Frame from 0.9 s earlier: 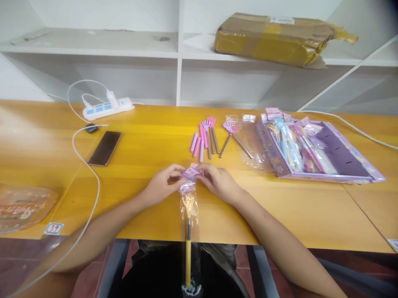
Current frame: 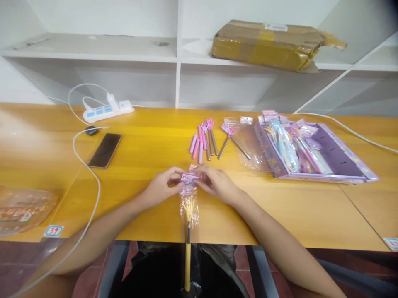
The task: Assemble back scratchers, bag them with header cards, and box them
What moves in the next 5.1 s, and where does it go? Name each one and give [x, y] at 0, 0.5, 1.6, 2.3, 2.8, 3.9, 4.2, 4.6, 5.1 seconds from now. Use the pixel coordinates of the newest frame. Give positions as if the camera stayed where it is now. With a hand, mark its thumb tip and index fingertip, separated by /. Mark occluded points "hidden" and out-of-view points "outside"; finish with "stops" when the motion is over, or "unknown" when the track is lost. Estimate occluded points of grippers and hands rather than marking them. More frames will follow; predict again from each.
yellow back scratcher in clear bag: [188, 236] [188, 236] [187, 236] [187, 236] [188, 237] [188, 193] [225, 143] [289, 139] [296, 146]
pink and purple header card: [190, 178] [187, 185] [188, 189] [189, 191] [188, 190] [163, 157] [209, 105] [280, 118] [285, 117]
left hand: [186, 184]/[186, 177] [181, 176]/[184, 177] [190, 189]/[189, 184] [190, 191]/[194, 186] [188, 193]/[193, 187] [172, 165]/[166, 158] [167, 162]/[168, 159] [170, 168]/[172, 165] [173, 170]/[175, 168]
right hand: [196, 181]/[192, 173] [196, 185]/[189, 180] [199, 185]/[189, 187] [198, 191]/[192, 196] [199, 191]/[195, 197] [192, 207]/[189, 198] [228, 153]/[224, 144] [294, 145]/[297, 137] [236, 147]/[235, 144]

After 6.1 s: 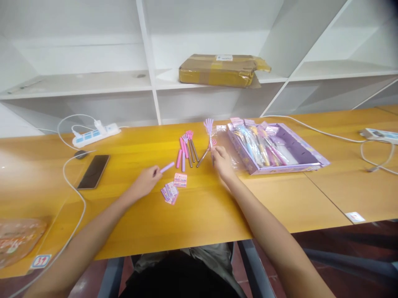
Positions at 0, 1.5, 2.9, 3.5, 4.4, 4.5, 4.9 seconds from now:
telescopic metal shaft with purple claw: [211, 142] [192, 167] [190, 182] [189, 186] [187, 184] stops
light purple handle grip: [165, 169] [166, 180] [168, 188] [172, 192] stops
left hand: [161, 171]/[157, 177] [162, 185]/[165, 183] [167, 193]/[175, 190] [171, 197]/[178, 196] stops
right hand: [212, 147]/[210, 152] [197, 162]/[194, 170] [183, 177]/[170, 186] [179, 182]/[163, 186] [187, 177]/[170, 189] stops

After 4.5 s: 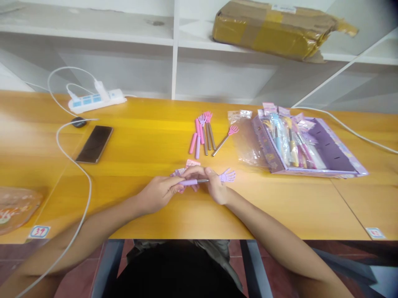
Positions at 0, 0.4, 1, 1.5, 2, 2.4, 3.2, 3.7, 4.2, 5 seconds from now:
telescopic metal shaft with purple claw: [213, 180] [212, 181] [207, 167] [189, 215] [189, 214] [200, 194] [218, 204] [225, 199] [196, 200] [197, 201]
light purple handle grip: [188, 182] [187, 183] [178, 173] [161, 212] [164, 212] [99, 188] [115, 198] [132, 199] [174, 200] [174, 202]
left hand: [181, 186]/[188, 187] [181, 187]/[189, 187] [175, 175]/[170, 183] [157, 212]/[150, 216] [177, 216]/[176, 216] [124, 190]/[130, 189] [111, 205]/[117, 196] [129, 207]/[136, 199] [177, 207]/[177, 203] [176, 208]/[174, 203]
right hand: [206, 168]/[182, 178] [205, 169]/[181, 179] [208, 169]/[203, 149] [198, 218]/[196, 207] [200, 214]/[198, 213] [274, 202]/[258, 191] [302, 210]/[298, 203] [305, 204]/[296, 194] [214, 204]/[206, 195] [216, 204]/[207, 196]

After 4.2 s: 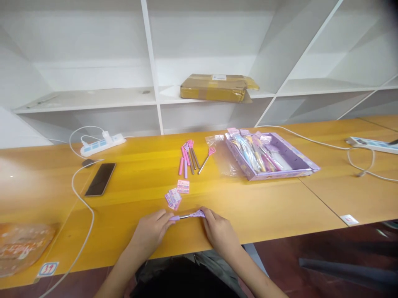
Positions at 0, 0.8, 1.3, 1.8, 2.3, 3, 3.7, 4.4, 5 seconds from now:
telescopic metal shaft with purple claw: [190, 215] [191, 217] [216, 215] [212, 214] [210, 211] [193, 216] [194, 216] [210, 211] [210, 208]
light purple handle grip: [172, 219] [171, 221] [121, 227] [126, 220] [121, 223] [174, 220] [173, 220] [121, 220] [128, 217]
left hand: [173, 222]/[174, 220] [173, 224]/[172, 221] [118, 227]/[123, 222] [125, 223]/[130, 219] [120, 227]/[125, 222] [174, 223]/[176, 220] [174, 221]/[173, 223] [118, 221]/[123, 217] [127, 219]/[130, 215]
right hand: [207, 218]/[199, 211] [208, 217]/[200, 211] [288, 209]/[282, 200] [280, 210]/[277, 206] [277, 204]/[274, 200] [207, 215]/[201, 209] [205, 216]/[205, 218] [284, 206]/[279, 203] [280, 204]/[276, 201]

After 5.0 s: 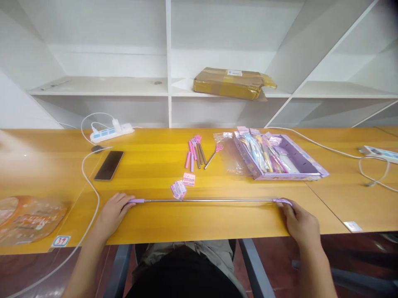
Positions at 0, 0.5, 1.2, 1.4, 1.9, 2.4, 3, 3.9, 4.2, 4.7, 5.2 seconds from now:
telescopic metal shaft with purple claw: [214, 200] [222, 203] [210, 196] [204, 174] [188, 166] [188, 167] [188, 166] [184, 162] [185, 162] [215, 156] [191, 172]
light purple handle grip: [134, 201] [145, 210] [189, 202] [186, 185] [176, 178] [177, 178] [177, 179] [173, 177] [174, 177] [195, 168] hidden
clear plastic bag: hidden hidden hidden hidden hidden [234, 153] [234, 152] [154, 180] [159, 177] [158, 174] [142, 167]
left hand: [134, 203]/[137, 200] [143, 213]/[146, 207] [187, 204]/[189, 203] [185, 190]/[186, 194] [178, 182]/[178, 186] [179, 180]/[179, 186] [179, 181]/[179, 182] [183, 184]/[186, 180] [180, 183]/[180, 187] [178, 180]/[178, 183] [162, 165]/[162, 169]
right hand: [283, 203]/[280, 200] [289, 201]/[284, 202] [209, 199]/[217, 189] [209, 179]/[208, 170] [220, 158]/[215, 156] [235, 160]/[241, 159] [238, 157]/[237, 156] [186, 194]/[180, 192] [193, 171]/[190, 167] [207, 160]/[200, 160] [197, 174]/[197, 181]

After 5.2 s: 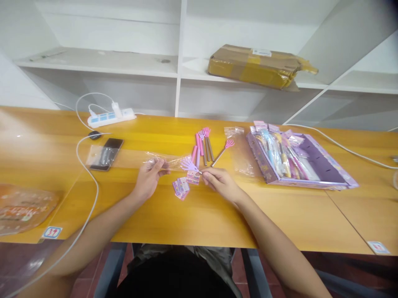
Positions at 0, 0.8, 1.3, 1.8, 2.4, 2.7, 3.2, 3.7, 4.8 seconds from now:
telescopic metal shaft with purple claw: [197, 170] [193, 176] [187, 178] [169, 166] [161, 163] [159, 164] [153, 164] [149, 157] [159, 158]
light purple handle grip: hidden hidden hidden [188, 176] [188, 173] [186, 176] [178, 180] [170, 174] [176, 180]
clear plastic bag: [140, 161] [151, 160] [152, 161] [145, 158] [149, 159] [150, 160] [156, 166] [159, 166] [164, 166]
left hand: [164, 160]/[164, 164] [175, 168]/[174, 171] [179, 175]/[179, 174] [171, 166]/[170, 169] [169, 164]/[169, 170] [173, 168]/[174, 173] [184, 184]/[185, 184] [184, 183]/[185, 185] [190, 196]/[189, 194]
right hand: [204, 173]/[202, 181] [200, 178]/[201, 185] [195, 181]/[190, 175] [196, 180]/[195, 185] [199, 180]/[192, 175] [198, 185]/[194, 182] [191, 193]/[190, 182] [195, 187]/[189, 181] [190, 192]/[190, 190]

